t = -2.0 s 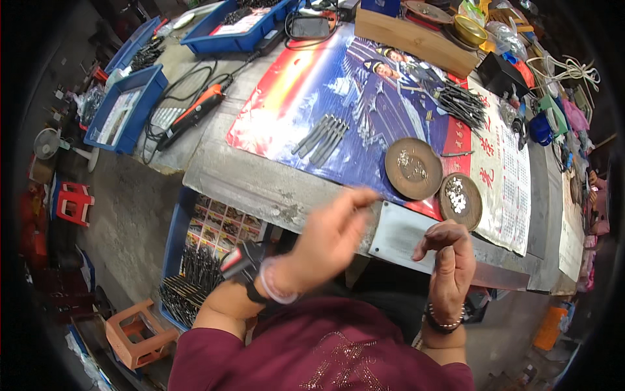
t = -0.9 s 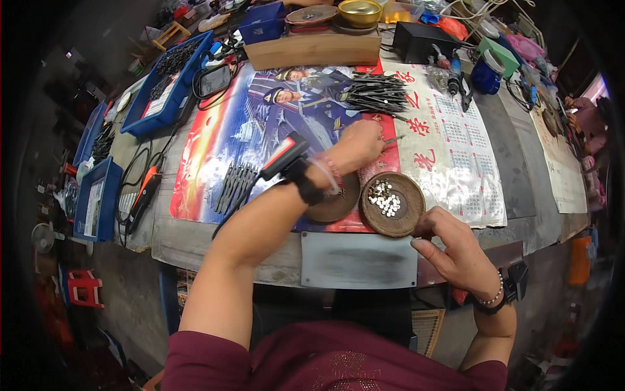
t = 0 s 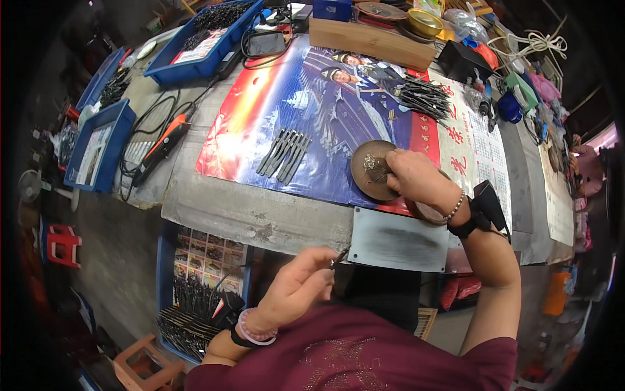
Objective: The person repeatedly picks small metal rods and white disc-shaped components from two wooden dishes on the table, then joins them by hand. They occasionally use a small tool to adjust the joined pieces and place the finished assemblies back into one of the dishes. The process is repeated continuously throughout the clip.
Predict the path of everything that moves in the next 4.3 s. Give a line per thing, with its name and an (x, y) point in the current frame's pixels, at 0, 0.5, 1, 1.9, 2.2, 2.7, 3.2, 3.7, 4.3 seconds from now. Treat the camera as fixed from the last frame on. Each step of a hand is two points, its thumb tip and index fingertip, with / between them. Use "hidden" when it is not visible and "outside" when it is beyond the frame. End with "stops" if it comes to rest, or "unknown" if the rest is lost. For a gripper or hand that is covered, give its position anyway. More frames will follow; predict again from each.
thin black rod (eyeglass temple arm): (337, 260) (343, 264) (346, 266) (354, 261) (356, 263) (357, 264) (368, 266) (367, 279) (366, 284)
tiny metal pin: hidden hidden hidden (389, 159) (390, 156) (393, 158) (387, 209) (375, 278) (372, 283)
left hand: (328, 275)/(337, 257) (335, 279)/(343, 258) (340, 281)/(347, 262) (349, 272)/(354, 263) (351, 274)/(355, 266) (352, 273)/(356, 266) (365, 271)/(366, 265) (365, 285)/(360, 276) (366, 288)/(360, 282)
right hand: (391, 176)/(394, 168) (397, 177)/(399, 167) (399, 168)/(401, 164) (392, 159)/(390, 159) (394, 155)/(392, 157) (400, 158)/(395, 159) (378, 237)/(377, 230) (372, 267)/(369, 257) (370, 274)/(367, 263)

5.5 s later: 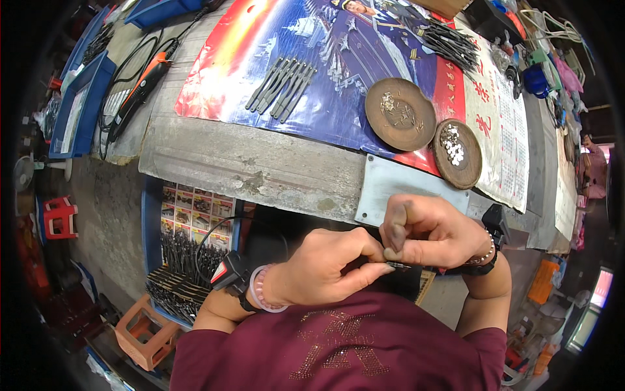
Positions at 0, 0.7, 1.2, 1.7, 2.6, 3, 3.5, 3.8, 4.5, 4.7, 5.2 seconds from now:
thin black rod (eyeglass temple arm): (391, 264) (377, 253) (383, 239) (379, 230) (396, 249) (398, 249) (394, 241) (398, 246) hidden hidden hidden
tiny metal pin: (398, 265) (395, 248) (392, 238) (386, 226) hidden hidden hidden hidden hidden hidden hidden
left hand: (384, 268)/(377, 259) (378, 261)/(383, 247) (375, 243)/(384, 233) (369, 239)/(380, 227) (388, 264)/(403, 245) (389, 260)/(405, 242) (388, 253)/(401, 227) (391, 259)/(408, 237) (391, 271)/(410, 257) (393, 282)/(415, 272) (397, 291)/(420, 276)
right hand: (392, 259)/(401, 249) (397, 277)/(393, 266) (465, 171)/(467, 165) (466, 168)/(470, 164) (395, 257)/(410, 249) (395, 248)/(409, 246) (398, 250)/(411, 244) (395, 253)/(413, 249) (394, 259)/(404, 253) (401, 274)/(408, 268) (417, 284)/(413, 271)

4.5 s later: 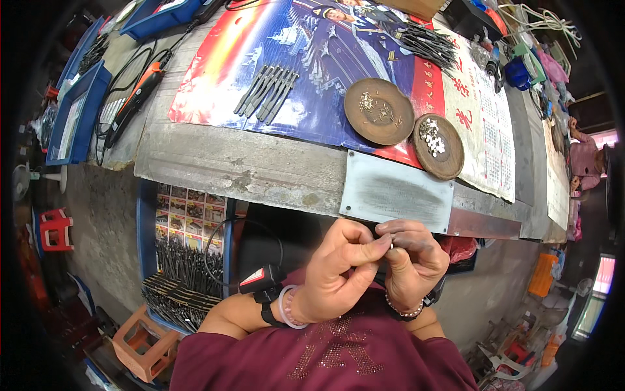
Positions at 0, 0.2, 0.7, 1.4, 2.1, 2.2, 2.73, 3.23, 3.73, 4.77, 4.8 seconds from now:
thin black rod (eyeglass temple arm): hidden hidden hidden hidden (379, 221) (379, 222) (380, 233) (390, 256) (395, 249) (405, 258) (404, 256)
left hand: (377, 260)/(394, 242) (380, 271)/(399, 256) (384, 280)/(405, 261) (381, 271)/(405, 252) (373, 237)/(386, 212) (372, 239)/(385, 212) (372, 245)/(385, 221) (380, 265)/(398, 244) (382, 262)/(397, 249) (384, 274)/(405, 256) (383, 273)/(405, 255)
right hand: (379, 247)/(388, 240) (386, 261)/(393, 255) (402, 268)/(398, 258) (404, 260)/(384, 255) (438, 225)/(416, 228) (424, 224)/(412, 219) (386, 244)/(395, 238) (392, 257)/(403, 246) (389, 250)/(400, 247) (398, 264)/(388, 257) (398, 263)/(387, 254)

